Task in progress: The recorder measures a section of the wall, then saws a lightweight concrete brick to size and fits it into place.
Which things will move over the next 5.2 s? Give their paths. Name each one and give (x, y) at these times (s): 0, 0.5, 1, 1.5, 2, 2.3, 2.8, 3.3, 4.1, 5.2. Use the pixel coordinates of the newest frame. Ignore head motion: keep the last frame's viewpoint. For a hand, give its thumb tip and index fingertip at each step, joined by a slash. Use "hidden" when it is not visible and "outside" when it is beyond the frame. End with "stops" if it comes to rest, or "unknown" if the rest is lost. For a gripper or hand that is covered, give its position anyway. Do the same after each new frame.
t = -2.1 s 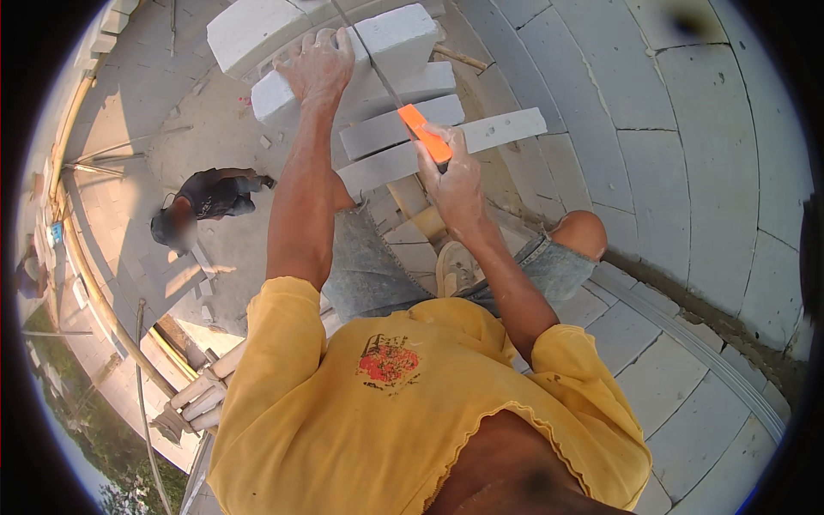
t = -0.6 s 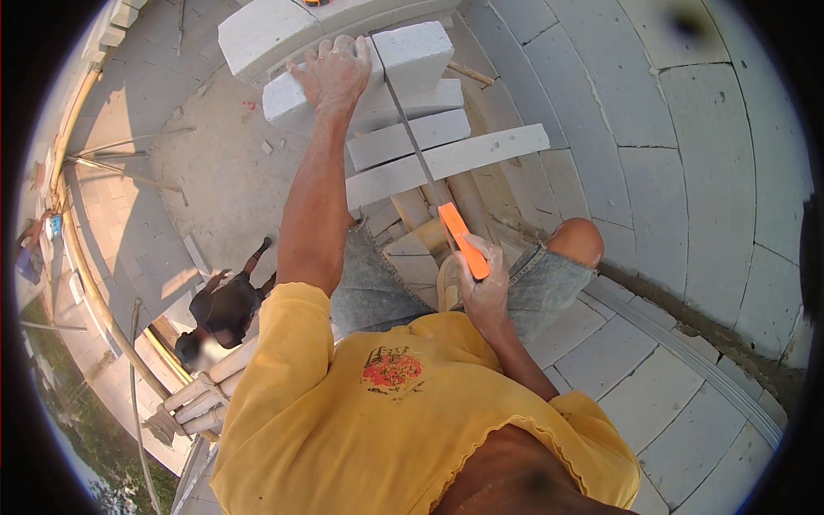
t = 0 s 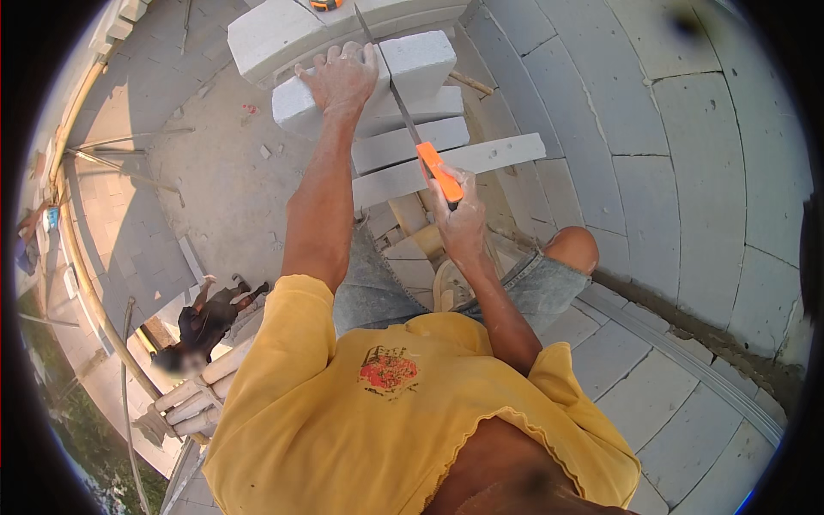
hand saw with orange handle: (418, 139) (429, 202) (437, 213) (409, 143) (416, 148) (417, 145) (421, 147) (423, 151) (435, 208) (430, 184)
left hand: (360, 50)/(344, 48) (351, 49)/(333, 47) (345, 47)/(328, 45) (355, 49)/(341, 49) (362, 49)/(350, 51) (364, 45)/(353, 45) (362, 48)/(343, 41) (359, 45)/(342, 40) (347, 46)/(332, 40) (344, 97)/(338, 54)
right hand: (434, 201)/(446, 183) (446, 252)/(463, 232) (448, 257)/(465, 239) (439, 199)/(451, 181) (449, 197)/(457, 180) (445, 198)/(456, 181) (436, 202)/(450, 184) (439, 205)/(452, 187) (451, 270)/(463, 246) (449, 258)/(467, 229)

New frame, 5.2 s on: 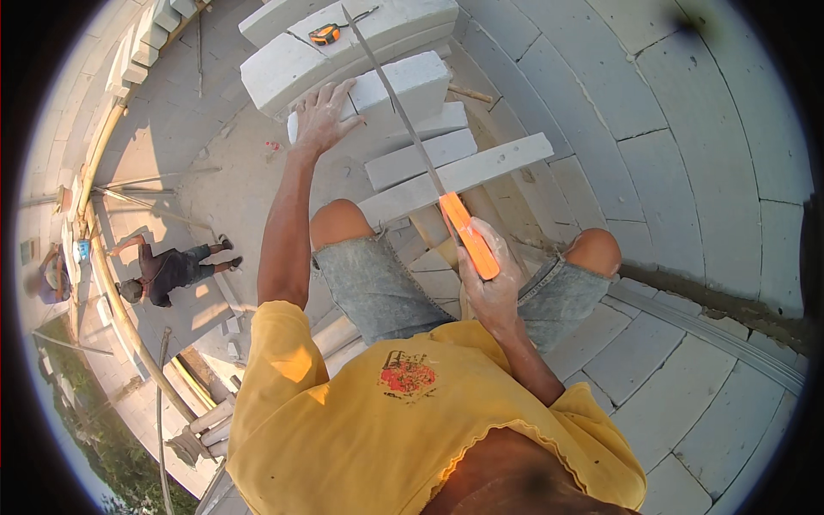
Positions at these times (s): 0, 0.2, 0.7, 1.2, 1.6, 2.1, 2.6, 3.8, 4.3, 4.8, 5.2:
hand saw with orange handle: (438, 183) (430, 184) (436, 188) (424, 172) (420, 171) (408, 124) (402, 123) (419, 140) (435, 199) (454, 222) (449, 219)
left hand: (362, 119)/(351, 81) (365, 116)/(350, 83) (360, 87)/(344, 77) (356, 90)/(344, 80) (356, 88)/(345, 79) (360, 80)/(349, 75) (356, 80)/(348, 80) (360, 80)/(350, 77) (349, 87)/(340, 83) (350, 83)/(341, 79) (348, 80)/(342, 80)
right hand: (462, 250)/(476, 221) (456, 248)/(468, 217) (462, 254)/(479, 222) (446, 223)/(462, 198) (438, 222)/(452, 199) (429, 182)/(442, 158) (421, 184)/(433, 159) (446, 201)/(458, 179) (456, 249)/(471, 223) (470, 267)/(483, 243) (461, 264)/(473, 241)

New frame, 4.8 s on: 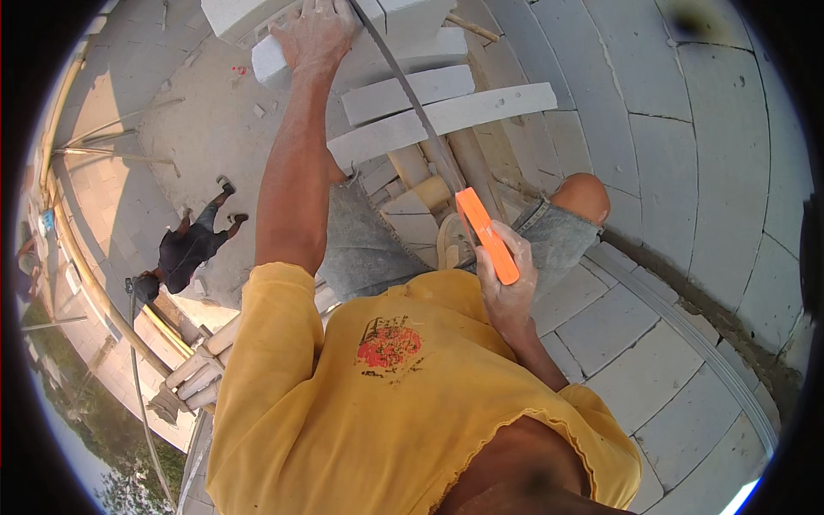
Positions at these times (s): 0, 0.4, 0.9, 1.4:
hand saw with orange handle: (453, 178) (448, 173) (422, 105) (415, 61)
right hand: (467, 233)/(485, 208) (456, 227)/(473, 203) (449, 151)/(465, 125) (434, 126)/(451, 102)

